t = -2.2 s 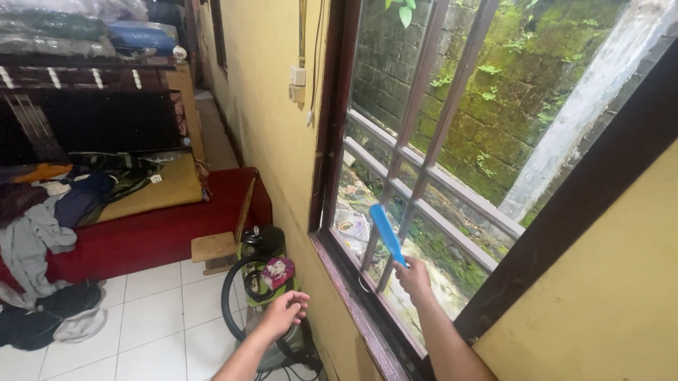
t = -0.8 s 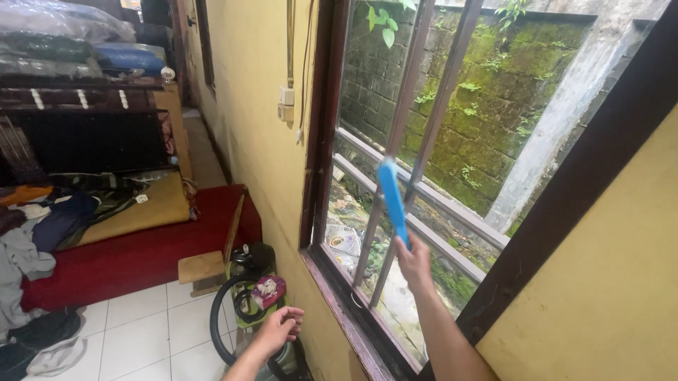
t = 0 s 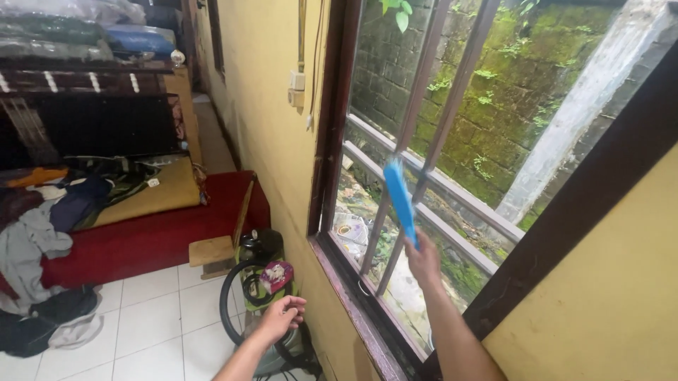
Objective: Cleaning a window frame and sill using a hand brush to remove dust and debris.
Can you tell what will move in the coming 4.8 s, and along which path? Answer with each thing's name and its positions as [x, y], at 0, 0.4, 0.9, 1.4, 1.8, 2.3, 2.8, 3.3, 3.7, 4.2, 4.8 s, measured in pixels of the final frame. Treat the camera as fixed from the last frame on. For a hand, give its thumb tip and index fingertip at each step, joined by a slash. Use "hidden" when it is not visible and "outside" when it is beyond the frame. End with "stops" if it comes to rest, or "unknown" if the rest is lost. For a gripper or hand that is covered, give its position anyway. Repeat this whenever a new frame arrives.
blue hand brush: [403, 205] [388, 227] [376, 248] [369, 211] [384, 195] [389, 227] [384, 248] [387, 239] [392, 192] [376, 227] [371, 246]
left hand: [295, 309]/[305, 305] [277, 312]/[288, 307] [277, 313]/[287, 309] [294, 296]/[303, 289] [298, 295]/[308, 291] [295, 296]/[306, 291] [296, 297]/[306, 293] [310, 294]/[320, 290] [309, 294]/[319, 290] [300, 293]/[310, 288] [292, 295]/[302, 291]
right hand: [405, 240]/[406, 230] [392, 254]/[393, 253] [383, 270]/[382, 278] [370, 239]/[372, 246] [388, 227]/[384, 228] [395, 254]/[391, 260] [392, 270]/[388, 275] [393, 263]/[390, 271] [397, 226]/[393, 230] [385, 249]/[382, 253] [380, 263]/[382, 271]

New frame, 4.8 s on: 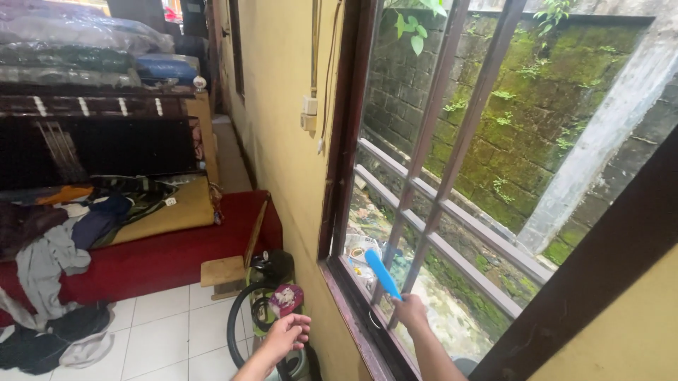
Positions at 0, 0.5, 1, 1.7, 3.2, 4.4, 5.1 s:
blue hand brush: [383, 276] [384, 246] [398, 199] [417, 165] [407, 227] [419, 215] [415, 239]
left hand: [299, 328]/[310, 323] [298, 332]/[309, 326] [295, 332]/[305, 326] [298, 333]/[308, 328] [296, 336]/[306, 330] [298, 337]/[305, 336] [291, 335]/[298, 346]
right hand: [393, 295]/[395, 304] [391, 274]/[393, 277] [402, 235]/[405, 230] [415, 208]/[414, 209] [411, 263]/[410, 262] [418, 258]/[420, 250] [418, 278]/[420, 271]

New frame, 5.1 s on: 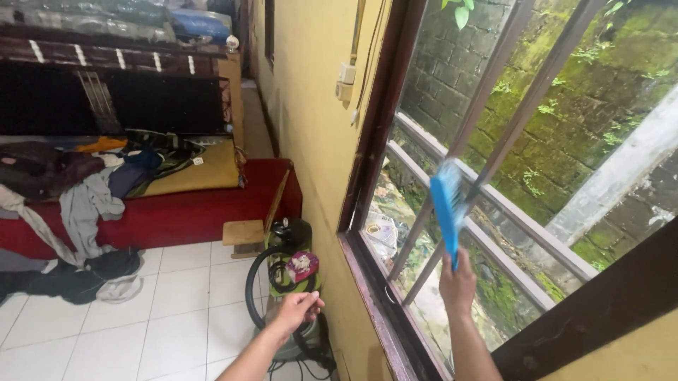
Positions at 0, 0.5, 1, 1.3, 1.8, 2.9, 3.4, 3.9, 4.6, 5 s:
blue hand brush: [447, 217] [440, 236] [425, 261] [439, 249] [461, 234] [468, 253] [469, 258] [429, 300] [436, 282] [442, 281]
left hand: [316, 293]/[322, 304] [315, 290]/[323, 304] [310, 287]/[325, 295] [317, 286]/[330, 292] [322, 285]/[335, 290] [348, 271]/[360, 278] [352, 273]/[363, 281] [342, 270]/[353, 276] stops
right hand: [445, 255]/[448, 249] [441, 271]/[441, 271] [429, 290]/[430, 300] [438, 289]/[436, 296] [454, 275]/[452, 278] [463, 295]/[460, 295] [463, 302]/[461, 304] [431, 333]/[431, 345] [436, 320]/[435, 324] [442, 318]/[439, 320]

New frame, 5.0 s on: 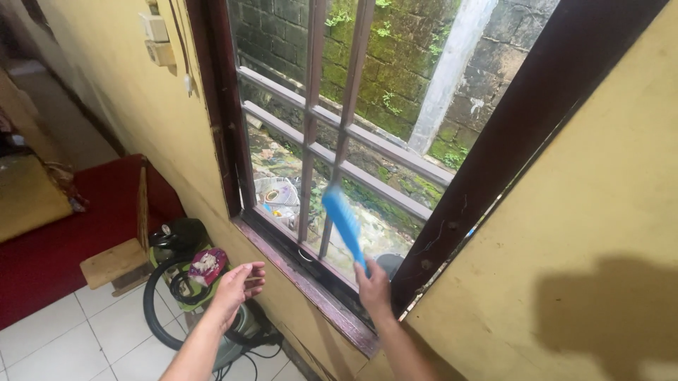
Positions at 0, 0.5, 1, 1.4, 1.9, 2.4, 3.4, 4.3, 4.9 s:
blue hand brush: [346, 231] [371, 229] [408, 239] [422, 217] [439, 206] [427, 232] [445, 158] [390, 224] [488, 79]
left hand: [249, 266]/[263, 265] [255, 277]/[270, 277] [266, 291]/[280, 291] [295, 274]/[309, 274] [327, 280]/[340, 283] [335, 295]/[347, 301] [325, 291]/[337, 297] [394, 259]/[378, 241] [466, 126]/[453, 123]
right hand: [357, 263]/[355, 266] [373, 270]/[371, 274] [394, 273]/[399, 263] [403, 254]/[397, 250] [416, 245]/[402, 241] [407, 267]/[397, 268] [413, 209]/[404, 211] [375, 260]/[366, 262] [371, 317]/[368, 313]

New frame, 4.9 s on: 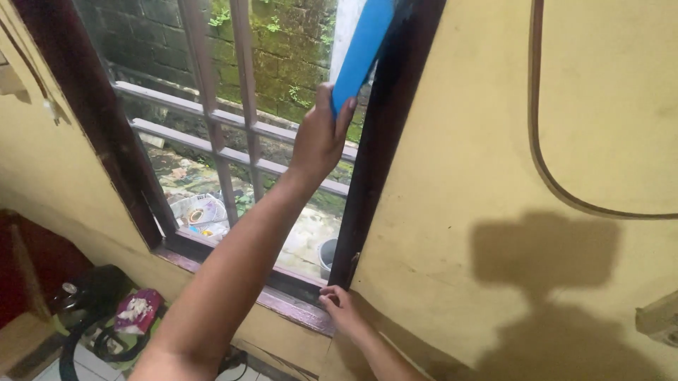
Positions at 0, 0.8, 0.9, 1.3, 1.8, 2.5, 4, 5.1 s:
blue hand brush: [359, 61] [248, 3] [227, 10] [285, 178] [287, 281] [306, 307] [313, 304] [298, 288]
left hand: [352, 104]/[342, 104] outside/[264, 22] [238, 3]/[245, 25] [291, 203]/[287, 205] [290, 292]/[295, 302] [248, 357]/[249, 356] [255, 350]/[263, 357] [247, 359]/[253, 360]
right hand: [322, 297]/[319, 295] [335, 323]/[334, 324] [336, 323]/[335, 324] [325, 331]/[324, 331] [303, 329]/[301, 308] [325, 335]/[327, 338] [329, 329]/[329, 332] [311, 303]/[316, 307]

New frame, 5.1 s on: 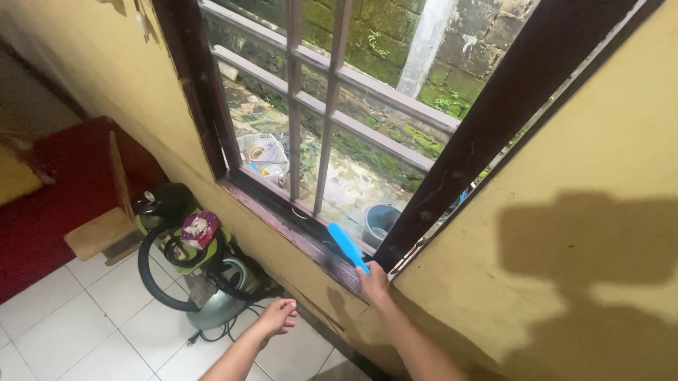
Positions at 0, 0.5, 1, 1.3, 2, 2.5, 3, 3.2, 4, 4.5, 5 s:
blue hand brush: [349, 248] [338, 217] [348, 179] [343, 182] [344, 164] [346, 178] [345, 197] [347, 166] [360, 134] [341, 170] [336, 190]
left hand: [292, 301]/[296, 302] [293, 304]/[299, 306] [298, 301]/[298, 305] [298, 299]/[298, 308] [297, 284]/[301, 289] [298, 283]/[301, 288] [289, 290]/[294, 294] [284, 291]/[289, 297] [278, 297]/[284, 301] [278, 293]/[285, 297] [284, 294]/[292, 299]
right hand: [359, 265]/[362, 270] [355, 242]/[354, 247] [364, 220]/[363, 224] [366, 218]/[366, 219] [366, 203]/[365, 210] [369, 210]/[369, 218] [369, 220]/[372, 232] [375, 199]/[375, 212] [383, 185]/[379, 187] [368, 197]/[368, 211] [360, 205]/[364, 220]

